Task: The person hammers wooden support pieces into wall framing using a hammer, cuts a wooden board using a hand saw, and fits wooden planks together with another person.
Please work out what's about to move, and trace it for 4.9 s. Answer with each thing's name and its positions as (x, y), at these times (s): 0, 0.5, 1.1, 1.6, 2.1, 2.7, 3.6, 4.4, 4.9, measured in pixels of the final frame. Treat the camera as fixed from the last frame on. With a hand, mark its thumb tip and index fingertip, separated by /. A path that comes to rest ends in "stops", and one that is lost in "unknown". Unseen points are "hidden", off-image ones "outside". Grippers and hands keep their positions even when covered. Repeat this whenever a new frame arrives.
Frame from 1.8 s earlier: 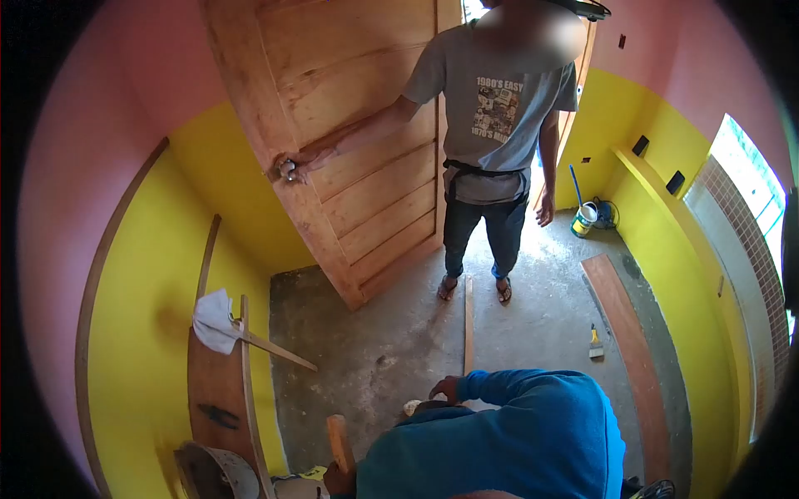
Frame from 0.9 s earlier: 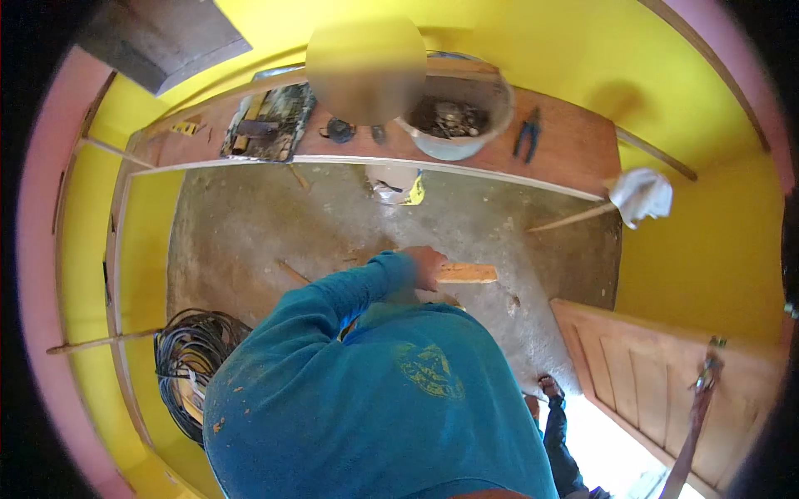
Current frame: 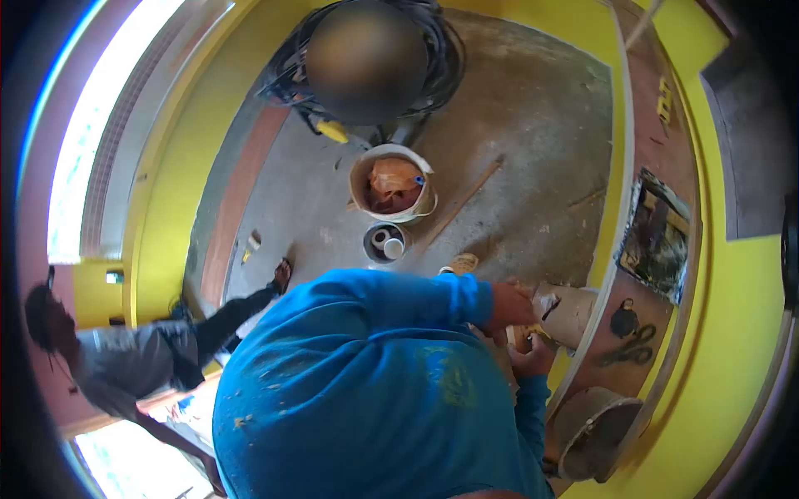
short wooden block: (519, 337) (502, 305) (487, 278) (496, 290) (505, 303) (526, 241) (584, 20) (591, 6) outside
left hand: (503, 343)/(532, 326) (352, 336)/(356, 341) (331, 300)/(338, 307) (637, 374)/(676, 364) (389, 99)/(393, 53) (405, 217)/(410, 212) outside unknown
right hand: (510, 347)/(530, 332) (492, 324)/(506, 315) (494, 299)/(502, 290) (501, 328)/(513, 319) (504, 323)/(518, 317) (522, 261)/(535, 263) (588, 32)/(596, 28) (584, 5)/(596, 10) outside

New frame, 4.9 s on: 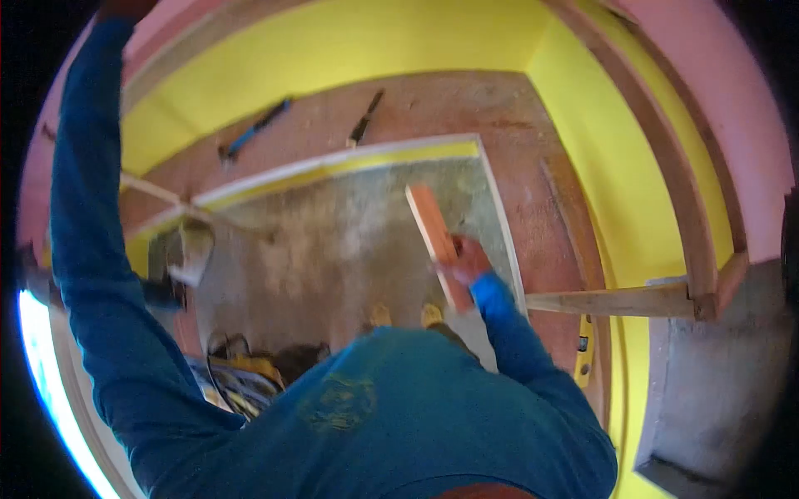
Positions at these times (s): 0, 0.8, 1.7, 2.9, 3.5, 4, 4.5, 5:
short wooden block: (438, 246) (370, 261) (403, 276) (392, 272) (400, 267) stops
wooden-handled claw hammer: (344, 93) (306, 382) (389, 348) (391, 356) (393, 354) (393, 353) (380, 308) (382, 310)
right hand: (431, 266)/(443, 244) (366, 253)/(379, 262) (408, 286)/(411, 277) (392, 273)/(397, 276) (398, 274)/(400, 270) (400, 280)/(401, 285) (406, 262)/(408, 261) (403, 267)/(402, 266)

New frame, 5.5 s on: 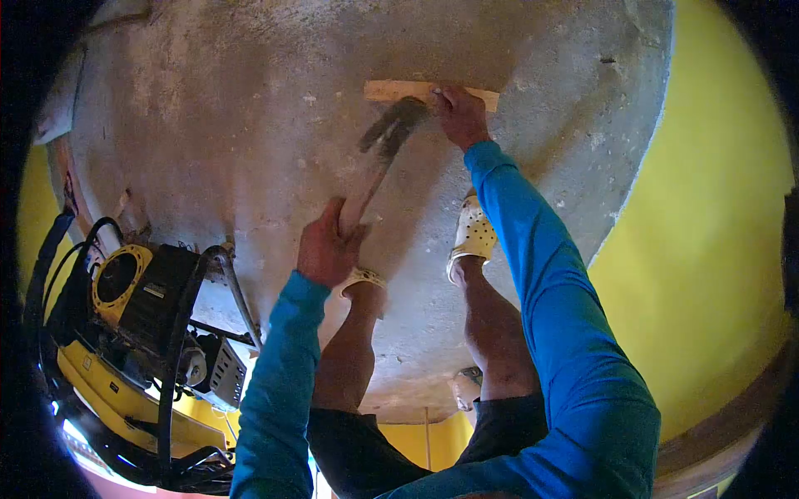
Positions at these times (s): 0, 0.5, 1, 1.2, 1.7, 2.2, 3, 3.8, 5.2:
short wooden block: (431, 95) (433, 95) (432, 97) (425, 95) (432, 94) (432, 93) (427, 92) (412, 215) outside
wooden-handled claw hammer: (366, 190) (381, 138) (378, 139) (373, 153) (379, 130) (369, 124) (385, 125) (283, 350) outside
left hand: (365, 226)/(347, 207) (364, 169)/(355, 151) (368, 187)/(346, 163) (364, 182)/(351, 165) (358, 164)/(348, 153) (358, 167)/(347, 155) (368, 166)/(359, 149) (300, 397)/(279, 378) outside
right hand: (437, 96)/(437, 92) (438, 100)/(435, 92) (434, 106)/(437, 89) (440, 102)/(448, 85) (439, 100)/(444, 80) (441, 105)/(444, 84) (441, 106)/(445, 89) (426, 255)/(430, 226) outside

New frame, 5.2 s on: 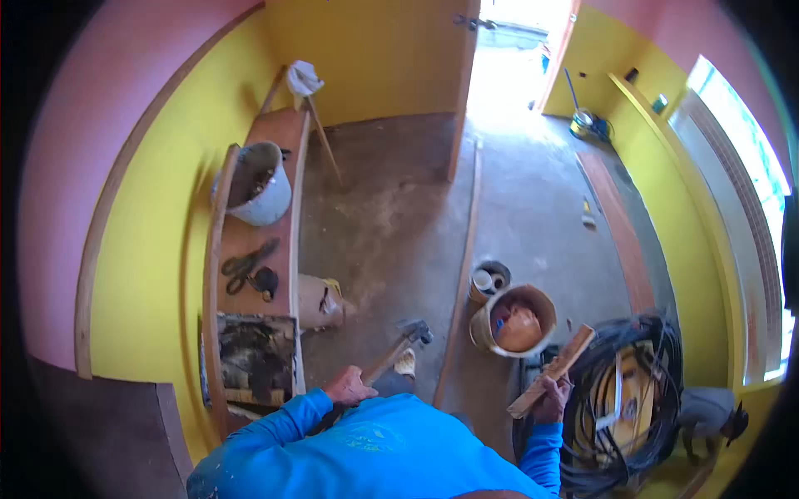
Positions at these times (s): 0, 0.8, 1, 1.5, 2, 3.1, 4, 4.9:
short wooden block: (552, 372) (390, 47) (364, 30) outside outside stops
wooden-handled claw hammer: (386, 361) (330, 85) (325, 54) (310, 38) (303, 42) (304, 53) (308, 47) (281, 16)
wooden panel door: (464, 81) outside outside outside stops
left hand: (378, 392)/(368, 388) (347, 96)/(342, 100) (342, 58)/(337, 60) (326, 36)/(325, 40) (315, 41)/(312, 45) (313, 53)/(308, 57) (315, 46)/(311, 51) (290, 15)/(286, 18)
right hand: (547, 380)/(553, 365) (386, 52)/(386, 48) (361, 37)/(361, 30) outside outside outside stops

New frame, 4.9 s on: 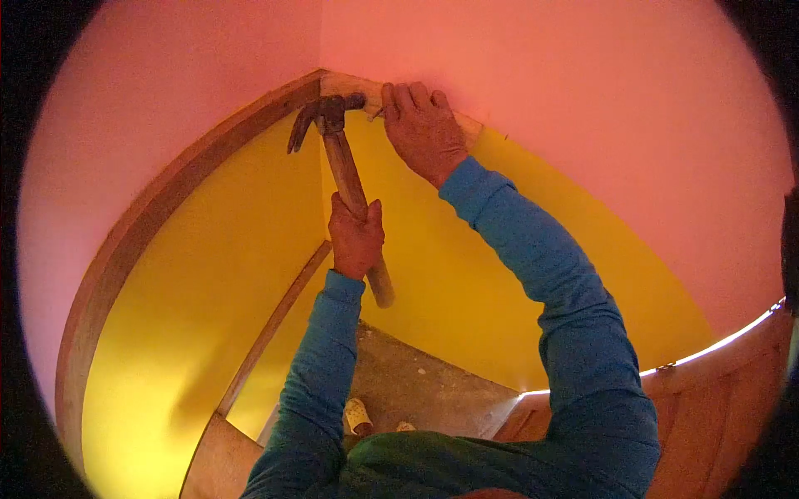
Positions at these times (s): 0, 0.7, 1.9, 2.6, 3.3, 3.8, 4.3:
wooden-handled claw hammer: (348, 185) (350, 183) (368, 245) (390, 200) (307, 289) (314, 276) (320, 265)
left hand: (377, 204)/(357, 203) (371, 201)/(348, 197) (431, 255)/(409, 254) (419, 234)/(394, 224) (373, 297)/(354, 294) (379, 288)/(367, 293) (380, 276)/(369, 280)
right hand: (398, 117)/(398, 96) (428, 134)/(418, 101) (424, 134)/(417, 108) stops

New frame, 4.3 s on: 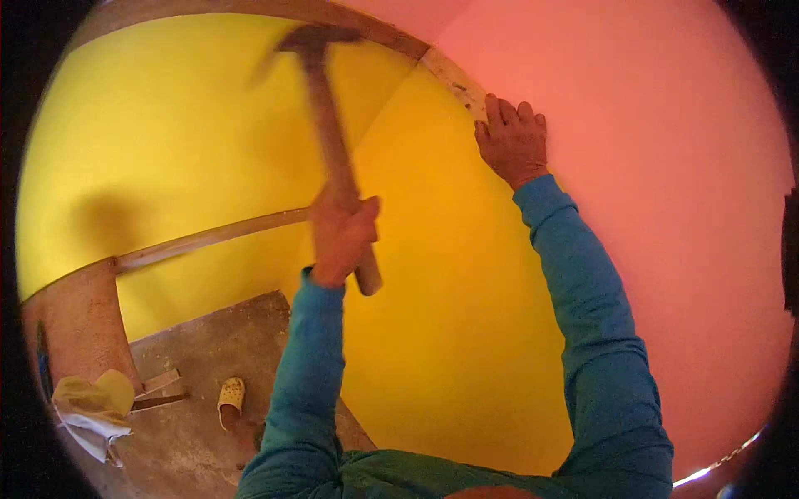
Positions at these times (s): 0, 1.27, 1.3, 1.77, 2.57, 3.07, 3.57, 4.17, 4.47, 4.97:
short wooden block: (472, 97) (481, 99) (482, 98) (483, 97) (483, 97) (483, 95) (482, 94) (490, 98) stops
wooden-handled claw hammer: (335, 152) (157, 177) (175, 199) (173, 178) (367, 136) (383, 148) (406, 154) (408, 139) (212, 179) (409, 160)
left hand: (376, 203)/(362, 202) (280, 158)/(274, 140) (329, 163)/(322, 147) (242, 148)/(270, 144) (391, 184)/(394, 192) (411, 200)/(403, 207) (419, 203)/(406, 208) (421, 197)/(407, 194) (351, 145)/(358, 141) (420, 199)/(411, 197)
right hand: (485, 122)/(494, 101) (490, 122)/(499, 103) (490, 123)/(498, 104) (490, 121)/(501, 103) (489, 122)/(504, 110) (488, 125)/(501, 112) (490, 125)/(503, 108) (497, 119)/(510, 106) stops

